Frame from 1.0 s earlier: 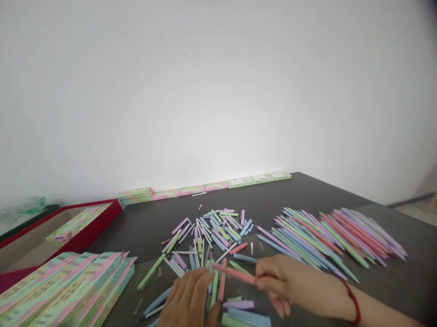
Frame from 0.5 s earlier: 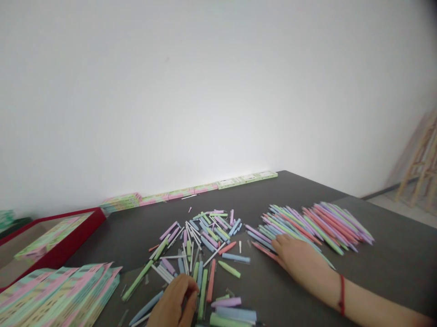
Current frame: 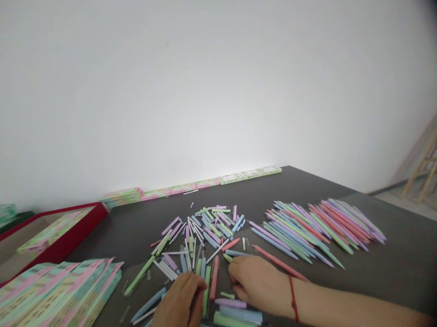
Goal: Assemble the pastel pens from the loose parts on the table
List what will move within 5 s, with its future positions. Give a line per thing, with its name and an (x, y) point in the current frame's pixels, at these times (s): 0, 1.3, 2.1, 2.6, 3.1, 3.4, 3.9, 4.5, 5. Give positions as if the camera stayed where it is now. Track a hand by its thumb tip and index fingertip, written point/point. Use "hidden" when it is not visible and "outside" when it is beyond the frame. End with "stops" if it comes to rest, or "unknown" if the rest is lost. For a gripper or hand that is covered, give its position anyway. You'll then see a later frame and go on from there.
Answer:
right hand: (236, 287)/(236, 284) (237, 244)/(237, 247) (234, 247)/(232, 252) (231, 260)/(230, 260) (236, 250)/(234, 251) (237, 239)/(230, 240) (220, 225)/(221, 219) (239, 265)/(234, 262) (235, 274)/(232, 272)

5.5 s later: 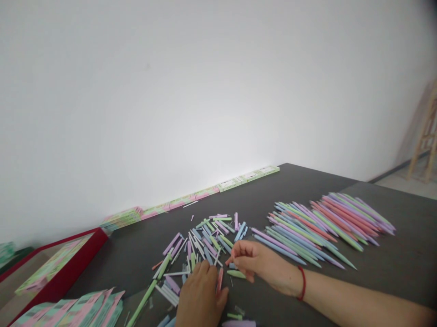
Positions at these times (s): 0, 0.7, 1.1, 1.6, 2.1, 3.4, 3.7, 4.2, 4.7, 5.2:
pink pen upper barrel: (220, 282) (212, 269) (218, 258) (232, 275) (234, 276) (216, 282) (203, 282) (193, 276) (191, 272) (190, 276)
left hand: (219, 289)/(219, 288) (210, 256)/(208, 269) (219, 262)/(216, 265) (235, 278)/(241, 276) (237, 282)/(242, 281) (218, 267)/(218, 283) (206, 261)/(206, 284) (198, 257)/(197, 281) (195, 254)/(194, 280) (200, 256)/(196, 279)
right hand: (235, 265)/(236, 263) (233, 253)/(236, 256) (237, 244)/(240, 249) (238, 240)/(241, 247) (237, 244)/(240, 251) (239, 253)/(227, 250) (254, 239)/(251, 243) (252, 250)/(250, 250) (245, 228)/(245, 232) (240, 257)/(239, 255)

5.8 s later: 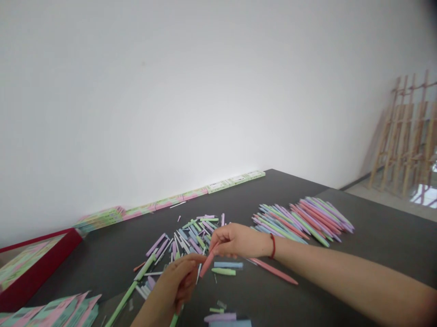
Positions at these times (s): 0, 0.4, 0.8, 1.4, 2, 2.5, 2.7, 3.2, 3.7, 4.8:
pink pen upper barrel: (175, 288) (174, 299) (176, 293) (188, 310) (186, 308) (185, 307) (184, 307) (183, 307) (187, 309) hidden
pink tapered pen tip section: (208, 261) (186, 257) (180, 253) (195, 258) (194, 257) (191, 255) (190, 255) (187, 255) (193, 256) (198, 260)
white ink refill: (200, 268) (200, 266) (200, 253) (207, 286) (201, 284) (196, 286) (196, 285) (193, 285) (198, 288) (202, 287)
green tapered pen tip section: (224, 271) (224, 271) (224, 271) (224, 271) (224, 271) (223, 276) (223, 278) (222, 283) (218, 279) (218, 279)
left hand: (202, 261)/(206, 266) (189, 253)/(189, 268) (187, 253)/(186, 264) (206, 261)/(200, 274) (203, 258)/(204, 271) (201, 258)/(196, 274) (200, 256)/(197, 271) (197, 257)/(194, 271) (203, 259)/(203, 270) (206, 265)/(206, 279)
right hand: (212, 253)/(212, 254) (207, 255)/(202, 254) (207, 249)/(204, 249) (217, 267)/(209, 267) (236, 244)/(234, 246) (209, 283)/(213, 285) (215, 279)/(213, 277) (202, 271)/(202, 269) (204, 230)/(208, 239) (206, 242)/(210, 248)

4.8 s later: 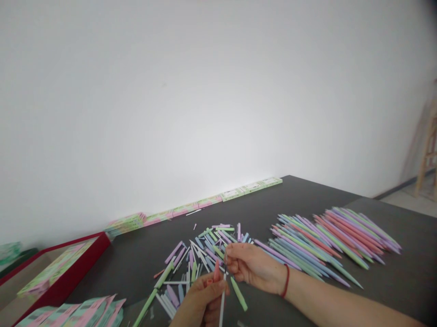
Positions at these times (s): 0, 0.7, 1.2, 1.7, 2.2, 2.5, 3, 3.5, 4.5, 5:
pink pen upper barrel: hidden hidden hidden (210, 316) (194, 296) (186, 295) (185, 291) (189, 292) (195, 309) (204, 311)
pink tapered pen tip section: (217, 272) (216, 271) (208, 264) (207, 264) (197, 264) (196, 251) (186, 258) (191, 260) (192, 260) (202, 265)
white ink refill: (223, 302) (222, 302) (218, 296) (226, 289) (236, 274) (240, 294) (221, 292) (225, 292) (222, 290) (227, 290)
left hand: (225, 278)/(225, 293) (224, 278)/(225, 293) (217, 265)/(212, 284) (216, 264)/(218, 282) (201, 253)/(212, 250) (189, 247)/(204, 245) (185, 250)/(196, 251) (189, 251)/(195, 259) (197, 253)/(211, 259) (208, 257)/(216, 274)
right hand: (224, 254)/(228, 260) (224, 255)/(228, 260) (222, 269)/(220, 263) (224, 300)/(222, 298) (235, 277)/(226, 279) (238, 302)/(231, 307) (225, 312)/(220, 313) (228, 306)/(224, 314) (222, 302)/(219, 307) (228, 275)/(217, 256)

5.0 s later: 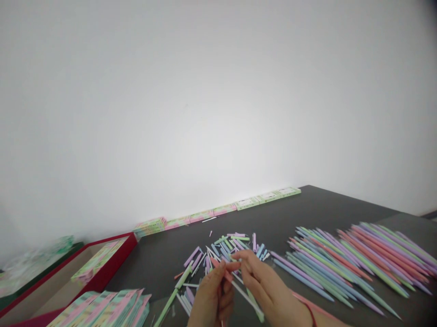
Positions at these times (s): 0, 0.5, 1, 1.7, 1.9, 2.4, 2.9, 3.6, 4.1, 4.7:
pink pen upper barrel: (221, 311) (220, 314) (219, 316) hidden hidden hidden (206, 324) outside outside outside
pink tapered pen tip section: (219, 268) (225, 273) (225, 273) (241, 319) (241, 317) (243, 293) (212, 316) outside (228, 324) (226, 319)
white ink refill: (242, 293) outside (257, 322) (264, 316) (266, 317) (265, 304) outside outside outside outside
green tapered pen tip section: (256, 307) (255, 302) (254, 298) (254, 293) stops
left hand: (225, 261)/(233, 279) (236, 269)/(237, 285) (231, 268)/(233, 280) outside outside (243, 306)/(246, 308) outside outside outside (226, 297)/(236, 324)
right hand: (244, 278)/(233, 261) (233, 287)/(232, 286) (261, 324)/(258, 309) (278, 323)/(276, 326) (283, 326)/(277, 326) (277, 317)/(269, 312) outside outside outside outside

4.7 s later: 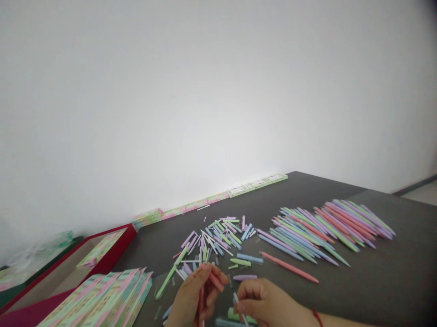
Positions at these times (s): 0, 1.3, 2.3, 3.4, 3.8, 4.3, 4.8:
pink pen upper barrel: (201, 303) hidden (220, 306) hidden hidden hidden hidden
pink tapered pen tip section: (214, 279) (228, 286) (237, 259) (248, 248) (246, 245) (249, 241) (253, 243)
white ink refill: (240, 309) (248, 318) (228, 280) (231, 273) (229, 270) (234, 269) (234, 267)
left hand: (214, 264)/(223, 282) (229, 273)/(237, 283) (229, 282)/(235, 287) (230, 283)/(226, 293) (225, 283)/(224, 292) (229, 283)/(230, 296) (224, 282)/(227, 292)
right hand: (236, 311)/(242, 316) (237, 310)/(229, 301) (229, 272)/(229, 273) (235, 258)/(235, 256) (244, 241)/(243, 254) (245, 239)/(245, 249) (249, 241)/(247, 252)

